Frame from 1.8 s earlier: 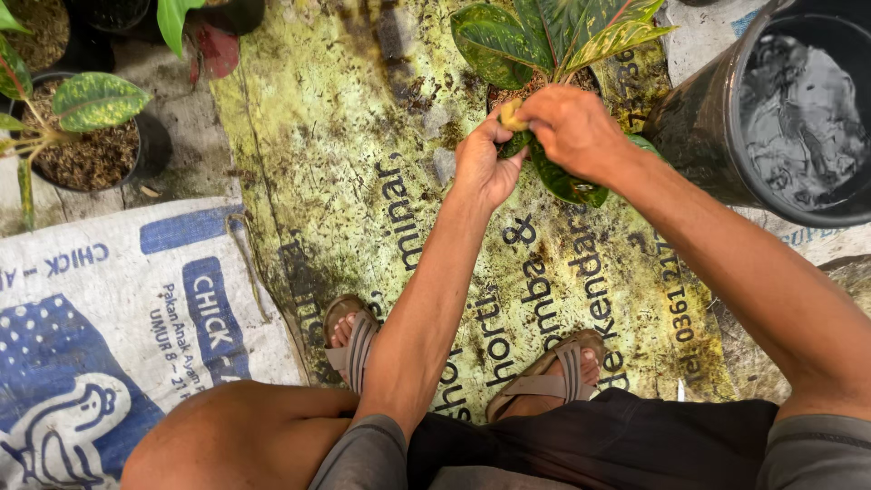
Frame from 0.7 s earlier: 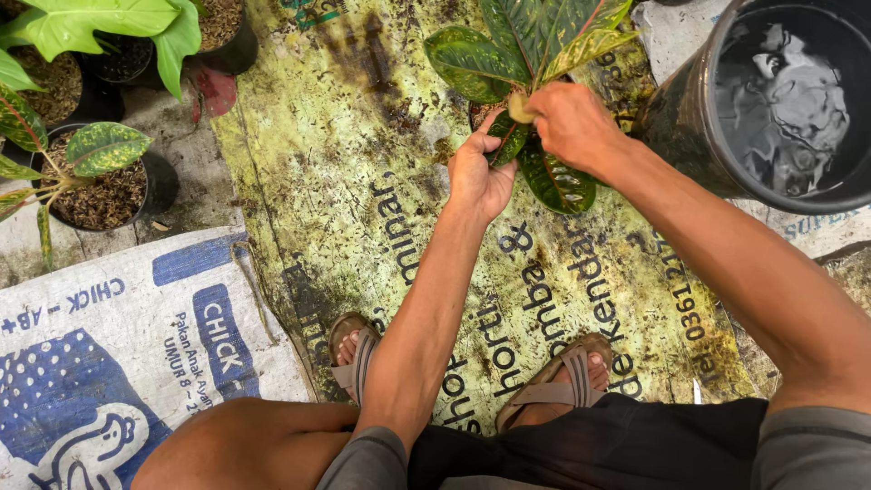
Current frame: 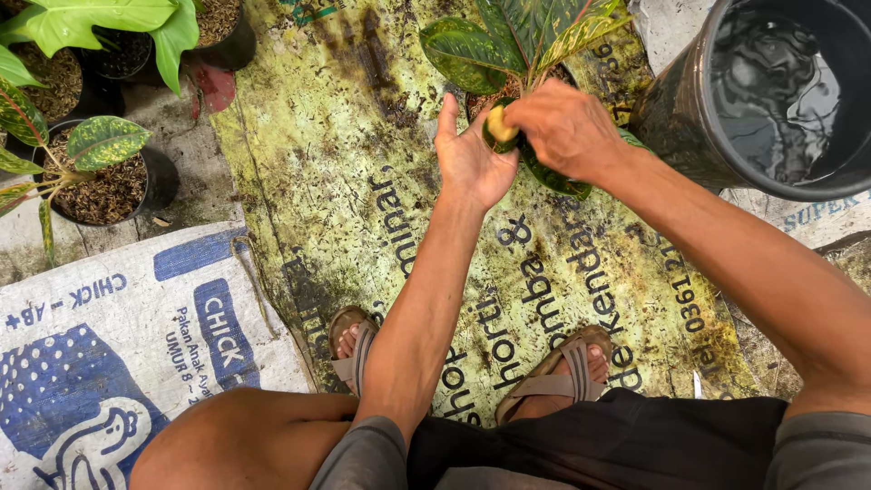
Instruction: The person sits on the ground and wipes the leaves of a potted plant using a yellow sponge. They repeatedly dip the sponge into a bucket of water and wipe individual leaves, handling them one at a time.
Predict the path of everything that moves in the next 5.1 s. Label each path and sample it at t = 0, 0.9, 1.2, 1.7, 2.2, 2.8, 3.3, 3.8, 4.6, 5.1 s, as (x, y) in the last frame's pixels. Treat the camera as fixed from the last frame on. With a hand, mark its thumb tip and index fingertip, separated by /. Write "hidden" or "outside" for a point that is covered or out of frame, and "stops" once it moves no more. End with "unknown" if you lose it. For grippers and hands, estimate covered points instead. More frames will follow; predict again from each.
yellow sponge: (499, 125) (630, 69) (616, 77) (617, 75) (672, 100) (678, 118) (694, 237) (698, 244) (684, 222) (818, 140)
potted plant with red-veined variegated leaves: (524, 82) (524, 82) (524, 82) (524, 82) (524, 82) (538, 93) (532, 128) stops
small black pot with glossy green-leaved plant: hidden hidden hidden hidden hidden hidden outside outside (287, 14) (336, 21)
left hand: (445, 95)/(508, 90) (451, 115)/(453, 118) (477, 147)/(464, 139) (480, 121)/(464, 110) (469, 100)/(462, 105) (484, 119)/(482, 125) (459, 22)/(458, 17) unknown
right hand: (528, 122)/(506, 120) (661, 64)/(644, 49) (650, 76)/(638, 59) (650, 75)/(638, 57) (705, 97)/(690, 81) (709, 121)/(696, 105) (738, 234)/(723, 237) (732, 248)/(712, 229) (717, 227)/(701, 212) (769, 148)/(773, 119)

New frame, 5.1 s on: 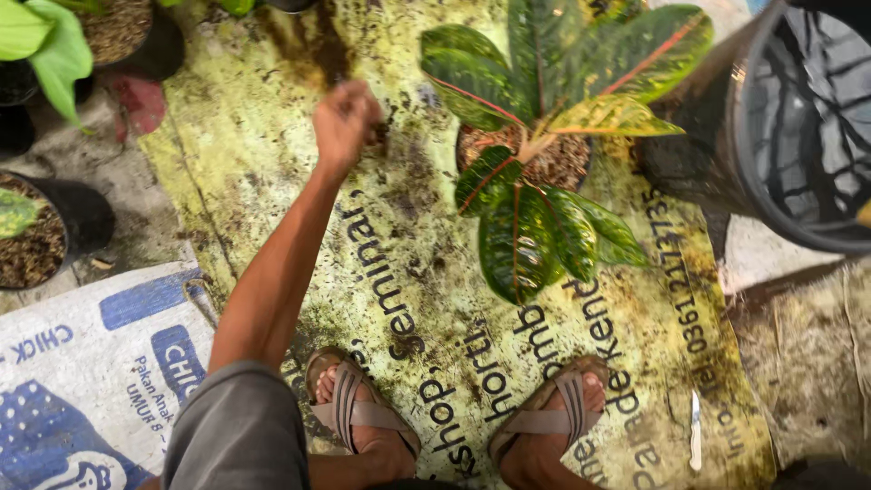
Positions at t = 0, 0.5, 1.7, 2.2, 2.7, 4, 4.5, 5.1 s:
yellow sponge: (864, 214) (822, 134) hidden (854, 122) (693, 246) (604, 244) (548, 230) (548, 201)
left hand: (362, 99)/(362, 84) (541, 264)/(544, 243) (601, 222)/(614, 219) (461, 239)/(474, 240) (462, 212)/(475, 201) (516, 211)/(512, 162) (518, 213)/(538, 191) (532, 166)/(524, 156)
right hand: (803, 214)/(812, 178) (806, 153)/(824, 116) (803, 112)/(818, 108) (826, 136)/(851, 124) (706, 220)/(666, 214) (624, 210)/(599, 213) (563, 231)/(557, 226) (566, 194)/(555, 187)

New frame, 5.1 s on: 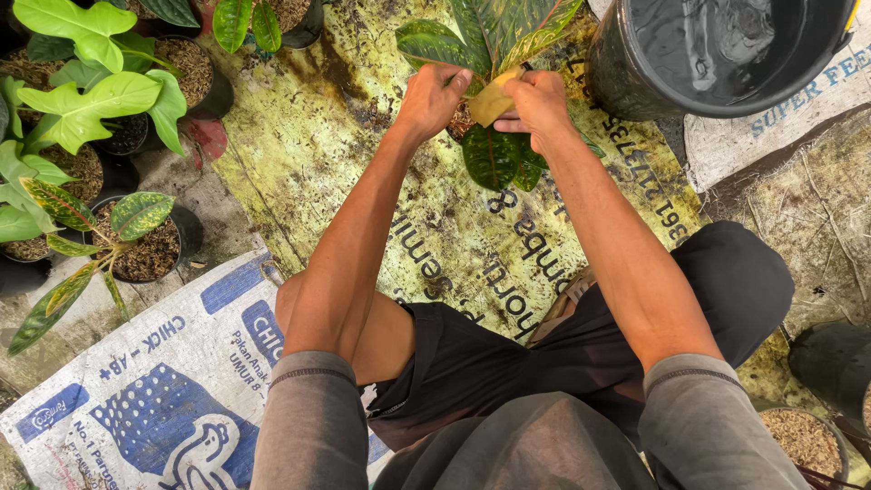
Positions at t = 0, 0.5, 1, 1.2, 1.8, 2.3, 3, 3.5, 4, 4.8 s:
yellow sponge: (493, 99) (491, 87) (481, 98) (478, 98) (476, 86) (476, 60) outside outside outside (686, 1)
potted plant with red-veined variegated leaves: (495, 84) (495, 84) (495, 84) (495, 84) (495, 84) (495, 84) (481, 88) (483, 77) (461, 57) (448, 33)
left hand: (468, 70)/(467, 73) (467, 64)/(466, 72) (461, 47)/(470, 72) (462, 47)/(468, 74) (471, 36)/(471, 84) (436, 22)/(462, 51) (428, 131)/(441, 138) (437, 129)/(444, 149) (423, 112)/(436, 116) (461, 105)/(456, 107)
right hand: (502, 86)/(496, 88) (497, 75)/(498, 74) (491, 89)/(496, 86) (490, 92)/(495, 89) (477, 79)/(484, 80) (488, 48)/(488, 43) outside outside unknown

